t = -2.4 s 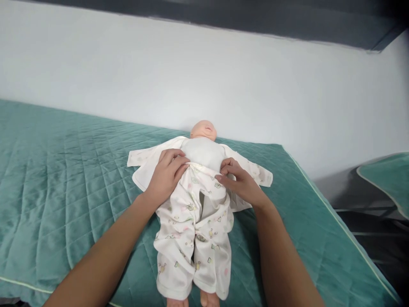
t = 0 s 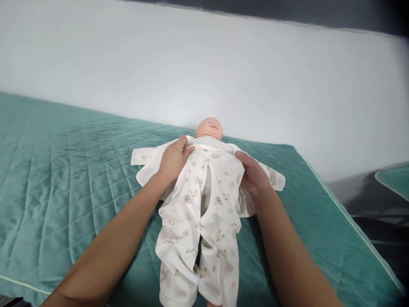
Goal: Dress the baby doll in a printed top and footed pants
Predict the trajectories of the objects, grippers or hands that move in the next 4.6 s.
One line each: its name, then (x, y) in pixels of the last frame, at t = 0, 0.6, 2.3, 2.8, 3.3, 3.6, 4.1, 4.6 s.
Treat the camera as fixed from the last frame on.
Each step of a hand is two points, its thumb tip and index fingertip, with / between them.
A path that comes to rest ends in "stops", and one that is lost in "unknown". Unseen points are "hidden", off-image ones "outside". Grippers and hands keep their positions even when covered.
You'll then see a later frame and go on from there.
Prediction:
left hand: (192, 147)/(184, 150) (179, 157)/(179, 158) (188, 166)/(194, 161) (190, 174)/(197, 168) (191, 165)/(196, 158) (195, 165)/(198, 156) (193, 168)/(197, 158) (202, 165)/(202, 162)
right hand: (233, 152)/(236, 158) (232, 171)/(234, 167) (229, 173)/(225, 169) (226, 176)/(221, 171) (227, 169)/(220, 169) (226, 171)/(218, 167) (224, 175)/(218, 165) (223, 169)/(219, 160)

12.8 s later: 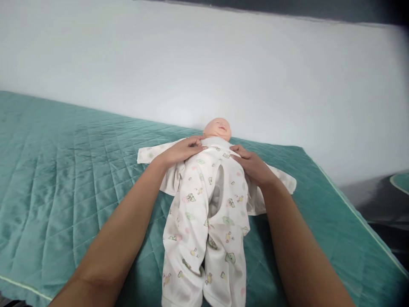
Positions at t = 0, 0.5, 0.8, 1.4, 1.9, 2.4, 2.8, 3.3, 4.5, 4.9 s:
white printed baby pants: (208, 220) (207, 216) (210, 213) (209, 208) (207, 206) (209, 214) (208, 213) (208, 212) (212, 245) (212, 245)
left hand: (206, 146)/(198, 153) (209, 143)/(201, 147) (204, 139)/(198, 142) (200, 139)/(206, 135) (188, 152)/(188, 153) (155, 254)/(149, 260) (157, 276)/(155, 278) outside unknown
right hand: (229, 153)/(234, 163) (230, 149)/(230, 159) (229, 141)/(231, 151) (231, 143)/(228, 143) (245, 188)/(243, 171) outside/(199, 294) outside/(192, 289) (203, 285)/(192, 288) unknown

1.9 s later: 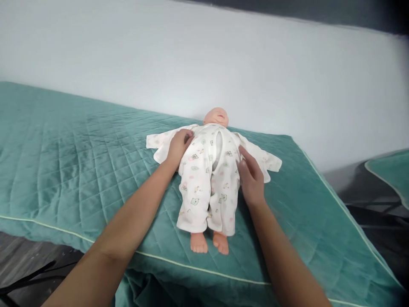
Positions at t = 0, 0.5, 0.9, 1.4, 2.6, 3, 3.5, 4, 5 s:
white printed baby pants: (210, 177) (212, 177) (212, 177) (212, 176) (216, 188) (216, 188) (216, 188) (215, 187) (211, 180)
left hand: (193, 137)/(193, 138) (171, 209)/(166, 214) (174, 222)/(172, 225) (176, 276)/(169, 277) (178, 276)/(202, 301) (184, 280)/(207, 293) (189, 258)/(213, 264) (183, 244)/(186, 248) (174, 207)/(173, 209)
right hand: (240, 162)/(239, 150) (218, 238)/(206, 227) (212, 243)/(200, 227) (208, 227)/(200, 228) outside outside (217, 273)/(221, 272) (233, 244)/(228, 244) (230, 232)/(227, 233)

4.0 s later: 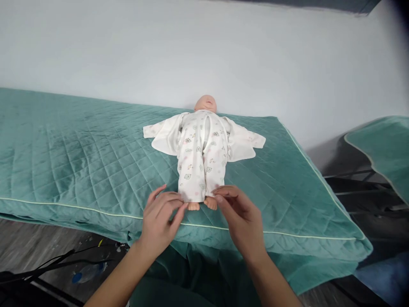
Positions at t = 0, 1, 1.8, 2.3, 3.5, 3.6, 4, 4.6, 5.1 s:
left hand: (183, 203)/(185, 205) (173, 182)/(173, 184) (182, 203)/(182, 199) (174, 206)/(175, 207) (190, 155)/(192, 153) (188, 154)/(188, 154) (178, 157)/(182, 161) (166, 144)/(165, 148) (160, 140)/(160, 142)
right hand: (218, 195)/(215, 195) (219, 194)/(217, 195) (215, 210)/(212, 198) (202, 205)/(196, 207) (214, 157)/(211, 155) (212, 160)/(212, 161) (211, 161)/(210, 158) (246, 158)/(246, 151) (250, 149)/(253, 154)

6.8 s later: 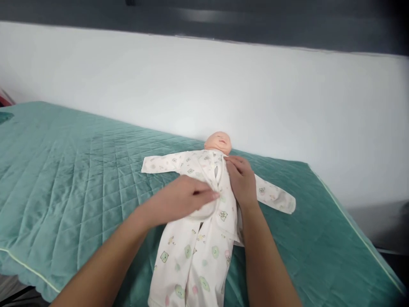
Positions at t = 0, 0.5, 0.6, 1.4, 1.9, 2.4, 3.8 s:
left hand: (219, 191)/(201, 207) (213, 153)/(211, 154) (212, 152)/(210, 153) (217, 154)/(218, 154) (215, 154)/(216, 153) (214, 153)/(214, 152) (209, 153)/(219, 155)
right hand: (229, 161)/(223, 159) (223, 163)/(220, 155) (222, 164)/(220, 154) (220, 162)/(218, 155) (224, 158)/(218, 155) (220, 156)/(217, 155) (225, 158)/(219, 159)

